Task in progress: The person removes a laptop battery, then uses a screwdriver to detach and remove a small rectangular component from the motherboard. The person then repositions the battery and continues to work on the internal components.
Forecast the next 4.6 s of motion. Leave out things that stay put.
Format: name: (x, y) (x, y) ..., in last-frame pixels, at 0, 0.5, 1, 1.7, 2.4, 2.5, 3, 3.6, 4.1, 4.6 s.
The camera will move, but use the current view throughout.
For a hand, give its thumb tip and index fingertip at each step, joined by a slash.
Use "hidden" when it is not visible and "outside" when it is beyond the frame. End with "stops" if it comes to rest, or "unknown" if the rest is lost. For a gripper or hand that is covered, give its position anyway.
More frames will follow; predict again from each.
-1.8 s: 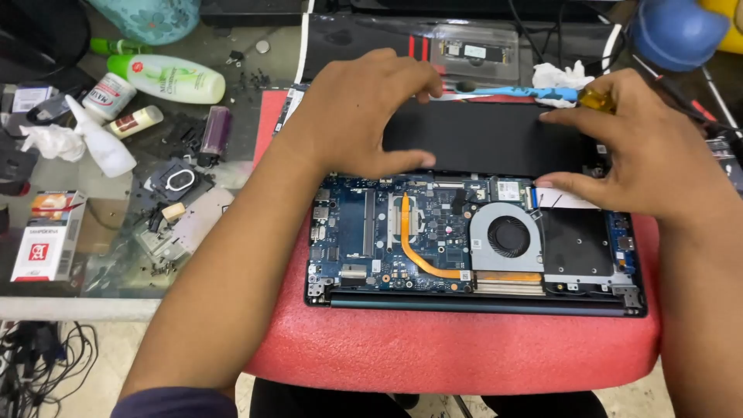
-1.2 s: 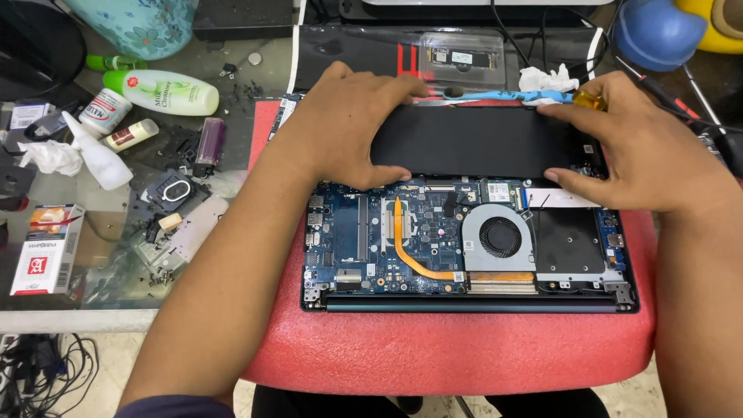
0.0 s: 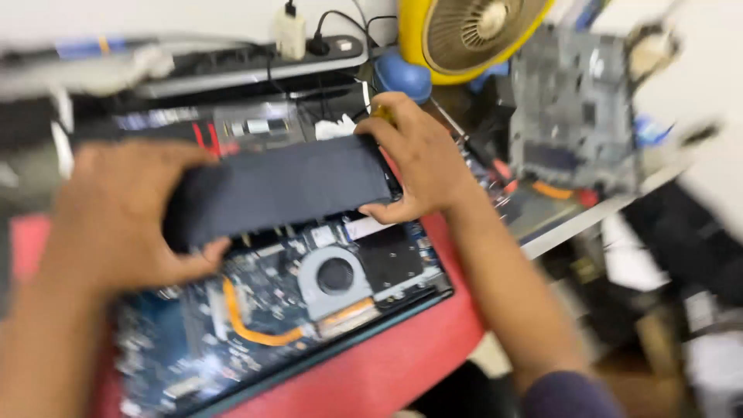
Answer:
black laptop battery: (279, 189) (261, 169) (273, 151) (286, 154) (287, 165) (288, 165) (281, 149) (281, 169) (288, 185) (294, 194)
yellow-handled screwdriver: (382, 114) (390, 90) (393, 82) (421, 89) (412, 94) (411, 97) (418, 88) (410, 102) (407, 119) (409, 124)
left hand: (219, 251)/(207, 158) (207, 229)/(181, 150) (208, 201)/(178, 149) (198, 179)/(169, 150) (213, 201)/(183, 180) (215, 202)/(183, 182) (202, 176)/(169, 169) (213, 196)/(188, 185) (216, 237)/(203, 172) (231, 255)/(221, 176)
right hand: (359, 210)/(357, 131) (357, 173)/(356, 100) (365, 128)/(377, 102) (390, 117)/(386, 111) (377, 140)/(393, 114) (376, 140)/(392, 115) (382, 113)/(391, 106) (378, 141)/(386, 123) (388, 150)/(388, 143) (408, 162)/(392, 146)

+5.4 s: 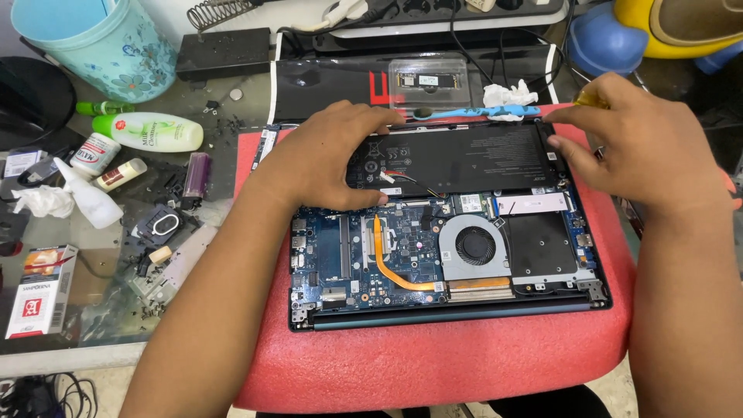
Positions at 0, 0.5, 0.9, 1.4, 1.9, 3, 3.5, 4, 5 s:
yellow-handled screwdriver: (592, 100) (581, 67) (571, 37) (527, 71) (527, 71) (547, 82) (542, 83) (543, 84) (543, 89)
left hand: (379, 201)/(402, 119) (378, 200)/(401, 118) (377, 200)/(404, 108) (376, 198)/(400, 119) (375, 198)/(403, 117) (360, 165)/(370, 122) (376, 163)/(378, 124) (366, 143)/(369, 110) (382, 175)/(381, 119)
right hand: (558, 138)/(558, 116) (560, 116)/(559, 97) (559, 84)/(538, 82) (510, 112)/(506, 102) (503, 112)/(508, 98) (521, 152)/(519, 109) (521, 156)/(518, 119) (523, 160)/(518, 118) (520, 150)/(518, 119)

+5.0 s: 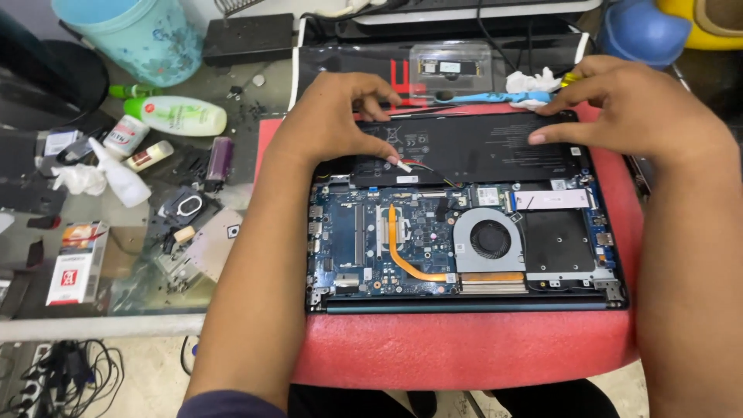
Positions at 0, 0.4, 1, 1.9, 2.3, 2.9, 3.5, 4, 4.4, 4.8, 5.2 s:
black laptop battery: (467, 149) (467, 149) (470, 147) (467, 151) (466, 149) (456, 149) (449, 149) (454, 148) (451, 144) (443, 140) (438, 143)
yellow-handled screwdriver: (570, 80) (568, 79) (568, 73) (556, 77) (550, 84) (489, 139) (490, 122) (506, 120) (485, 135) (476, 133) (470, 134)
left hand: (398, 164)/(399, 107) (397, 166)/(403, 107) (399, 161)/(401, 108) (400, 159)/(403, 108) (367, 97)/(387, 83) (409, 125)/(387, 99) (416, 170)/(429, 128) (429, 146)/(422, 119) (434, 142)/(425, 115) (416, 126)/(429, 99) (396, 127)/(423, 98)
right hand: (541, 143)/(542, 111) (538, 134)/(547, 112) (535, 118)/(533, 106) (523, 125)/(530, 110) (525, 129)/(524, 112) (487, 174)/(464, 191) (482, 170)/(459, 155) (491, 163)/(482, 149) (462, 199)/(470, 166) (456, 185)/(454, 173) (455, 187)/(453, 176)

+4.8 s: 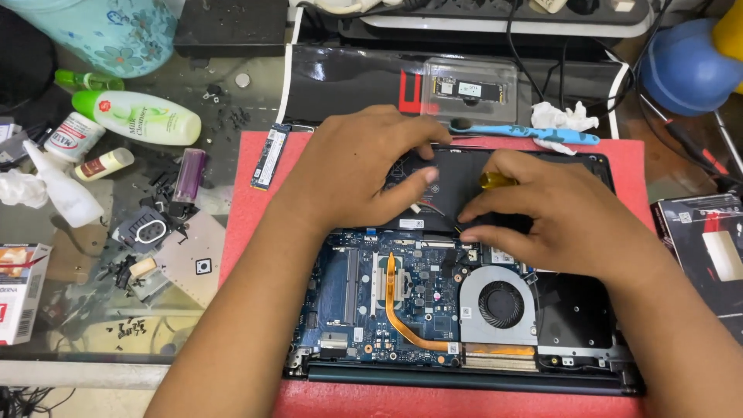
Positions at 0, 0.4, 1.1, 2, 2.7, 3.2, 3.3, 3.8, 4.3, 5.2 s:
black laptop battery: (457, 188) (451, 189) (463, 180) (500, 139) (503, 141) (493, 138) (493, 133) (485, 123) (475, 114) (477, 126)
yellow-handled screwdriver: (496, 181) (488, 181) (563, 146) (502, 198) (490, 195) (514, 188) (510, 198) (521, 220) (523, 224) hidden
left hand: (429, 173)/(446, 139) (403, 168)/(437, 134) (424, 212)/(424, 155) (444, 137)/(408, 54) (444, 137)/(411, 56) (452, 142)/(408, 62) (452, 144)/(412, 64) (443, 138)/(412, 69) (442, 133)/(413, 72) (436, 132)/(398, 132)
right hand: (466, 239)/(464, 222) (464, 239)/(464, 228) (493, 192)/(496, 178) (526, 229)/(472, 229) (512, 233)/(464, 241) (503, 234)/(469, 217) (501, 243)/(472, 227) (522, 248)/(487, 234) (520, 244)/(493, 231) (551, 247)/(529, 201)

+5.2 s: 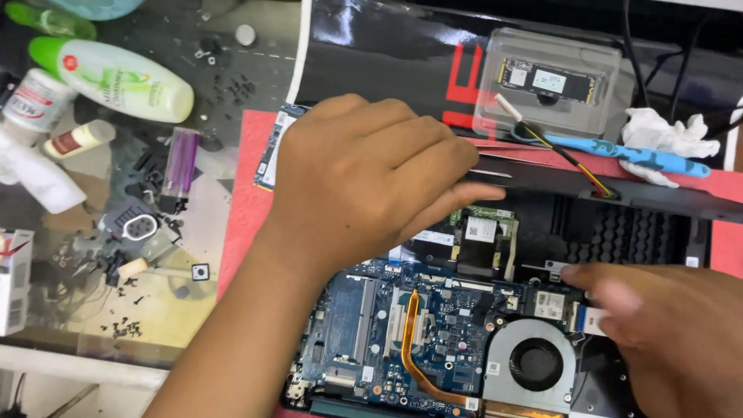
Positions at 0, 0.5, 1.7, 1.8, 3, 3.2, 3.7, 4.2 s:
black laptop battery: (575, 186) (566, 187) (578, 178) (580, 178) (573, 171) (573, 174) (581, 174) (469, 189)
left hand: (509, 180)/(452, 166) (509, 177)/(452, 160) (508, 177)/(446, 157) (509, 177)/(448, 157) (507, 175)/(452, 157) (510, 176)/(449, 156) (513, 184)/(456, 158) (385, 208)/(388, 158)
right hand: (621, 321)/(611, 272) (540, 304)/(491, 272) (558, 283)/(537, 251) (564, 287)/(539, 255) (579, 307)/(529, 257) (588, 300)/(526, 258) (574, 329)/(612, 359) (691, 358)/(657, 400)

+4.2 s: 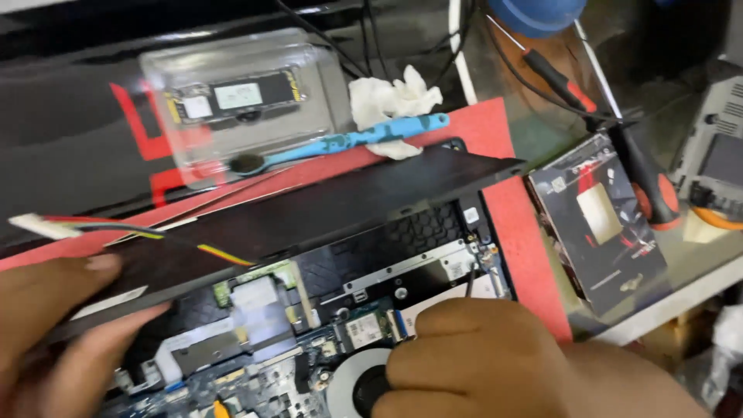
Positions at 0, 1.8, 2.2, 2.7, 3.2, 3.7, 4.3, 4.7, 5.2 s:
black laptop battery: (250, 232) hidden (336, 234) (305, 241) (306, 257) (290, 279) stops
yellow-handled screwdriver: (470, 282) (391, 296) (384, 297) (376, 298) (379, 280) (390, 295) (392, 296) (393, 292) (394, 287)
right hand: (413, 409)/outside (358, 292)/(333, 293) (401, 316)/(370, 319) (338, 313)/(316, 289) (352, 287)/(314, 278) (366, 301)/(327, 308) (369, 293)/(328, 303) (373, 289)/(335, 298) (371, 285)/(332, 291)

